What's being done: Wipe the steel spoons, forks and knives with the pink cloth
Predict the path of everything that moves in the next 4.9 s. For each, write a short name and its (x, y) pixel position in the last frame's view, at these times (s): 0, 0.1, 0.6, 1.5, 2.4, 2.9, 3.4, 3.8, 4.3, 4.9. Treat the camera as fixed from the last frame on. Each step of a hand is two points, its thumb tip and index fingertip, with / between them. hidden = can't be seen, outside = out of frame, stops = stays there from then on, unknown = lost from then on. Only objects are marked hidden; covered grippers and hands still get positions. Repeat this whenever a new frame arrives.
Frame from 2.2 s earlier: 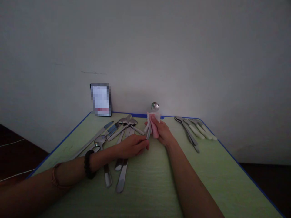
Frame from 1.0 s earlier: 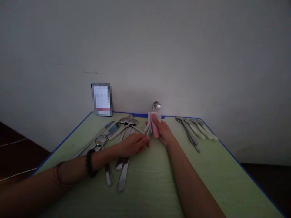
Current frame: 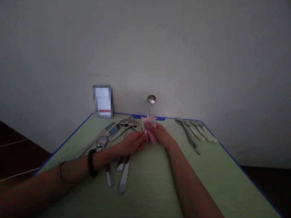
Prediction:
steel spoon with round bowl: (149, 115) (148, 115) (159, 121) (152, 123) (149, 129) (149, 129) (151, 129) (153, 130) (151, 129) (150, 129)
pink and white cloth: (150, 128) (149, 128) (160, 123) (154, 124) (154, 124) (154, 125) (160, 125) (162, 124) (157, 125) (156, 125)
left hand: (148, 134)/(145, 143) (148, 134)/(145, 143) (148, 132)/(147, 144) (150, 135)/(144, 144) (149, 135)/(144, 141) (148, 136)/(144, 142) (148, 137)/(151, 141) stops
right hand: (147, 124)/(146, 128) (146, 124)/(146, 129) (163, 113)/(160, 115) (154, 116)/(151, 121) (158, 114)/(154, 118) (155, 115)/(154, 122) (160, 114)/(159, 116) (162, 113)/(160, 116) (158, 114)/(156, 120) (158, 114)/(156, 120)

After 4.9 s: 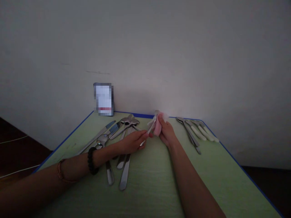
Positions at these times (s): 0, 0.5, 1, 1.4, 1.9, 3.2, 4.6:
steel spoon with round bowl: (151, 128) (152, 130) (150, 129) (152, 133) (152, 135) (154, 130) (150, 130)
pink and white cloth: (157, 124) (162, 124) (160, 126) (165, 129) (166, 130) (161, 125) (158, 126)
left hand: (149, 134)/(151, 140) (149, 135)/(151, 140) (150, 133)/(143, 142) (151, 136)/(141, 146) (151, 137)/(140, 147) (153, 135)/(145, 146) (151, 135)/(143, 147)
right hand: (159, 113)/(157, 119) (163, 112)/(161, 116) (158, 114)/(155, 119) (160, 118)/(157, 121) (159, 119)/(156, 122) (166, 113)/(158, 119) (159, 113)/(156, 119)

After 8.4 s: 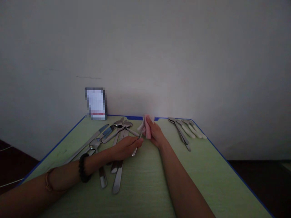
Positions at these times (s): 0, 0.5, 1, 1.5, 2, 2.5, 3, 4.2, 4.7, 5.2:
steel spoon with round bowl: (141, 135) (142, 135) (141, 135) (141, 135) (141, 135) (142, 136) (142, 136) (144, 129) (144, 127) (141, 124)
pink and white cloth: (147, 127) (150, 126) (147, 127) (149, 126) (149, 126) (149, 126) (149, 126) (151, 127) (157, 124) (155, 124)
left hand: (143, 139)/(136, 149) (143, 139)/(135, 149) (143, 140)/(135, 148) (144, 140)/(136, 149) (144, 141)/(135, 149) (144, 141)/(135, 149) (144, 142)/(135, 149) (142, 138)/(144, 142) (138, 128)/(141, 137) (139, 132)/(142, 123)
right hand: (147, 116)/(144, 123) (152, 113)/(146, 120) (147, 116)/(143, 123) (151, 113)/(145, 119) (150, 114)/(144, 119) (150, 113)/(144, 119) (150, 114)/(144, 119) (153, 113)/(150, 119) (163, 113)/(155, 115) (164, 113)/(154, 112)

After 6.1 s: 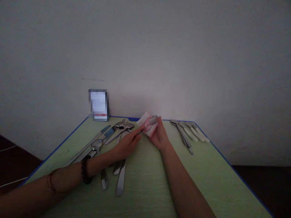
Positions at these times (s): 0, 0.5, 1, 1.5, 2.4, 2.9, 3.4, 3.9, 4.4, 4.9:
steel spoon with round bowl: (144, 128) (141, 125) (141, 123) (143, 125) (149, 130) (152, 133) (148, 127) (149, 126) stops
pink and white cloth: (149, 125) (149, 125) (150, 124) (149, 125) (151, 124) (157, 125) (143, 124) stops
left hand: (141, 135)/(146, 126) (138, 131)/(141, 124) (137, 130)/(140, 122) (139, 132)/(143, 125) (142, 138)/(148, 130) (145, 142)/(151, 136) (144, 142)/(146, 134) (144, 141)/(145, 131) (144, 139)/(144, 132) (144, 135)/(142, 134)
right hand: (157, 114)/(149, 116) (151, 119)/(147, 117) (147, 123)/(148, 119) (153, 120)/(149, 117) (154, 118)/(153, 119) (155, 119)/(156, 121) (144, 122)/(141, 126) (147, 121)/(146, 130) (149, 119)/(148, 129) (147, 119)/(145, 128)

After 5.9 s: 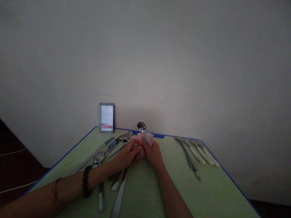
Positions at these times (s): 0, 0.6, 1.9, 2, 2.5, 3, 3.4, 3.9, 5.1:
steel spoon with round bowl: (144, 137) (142, 142) (151, 138) (151, 140) (149, 141) (150, 140) (149, 142) (149, 150) (145, 147)
pink and white cloth: (143, 142) (147, 149) (162, 138) (157, 138) (146, 141) (150, 140) (147, 142) (155, 141) (147, 141)
left hand: (142, 146)/(142, 147) (135, 135)/(142, 150) (143, 152)/(151, 155) (145, 153)/(150, 159) (146, 149)/(144, 162) (146, 150)/(144, 155) (145, 149)/(142, 165) (146, 160)/(144, 169) (146, 153)/(142, 163)
right hand: (141, 139)/(141, 142) (142, 146)/(142, 148) (161, 138)/(163, 134) (158, 139)/(157, 135) (156, 135)/(145, 134) (159, 135)/(153, 135) (150, 139)/(146, 140) (156, 135)/(154, 136) (151, 137)/(149, 137)

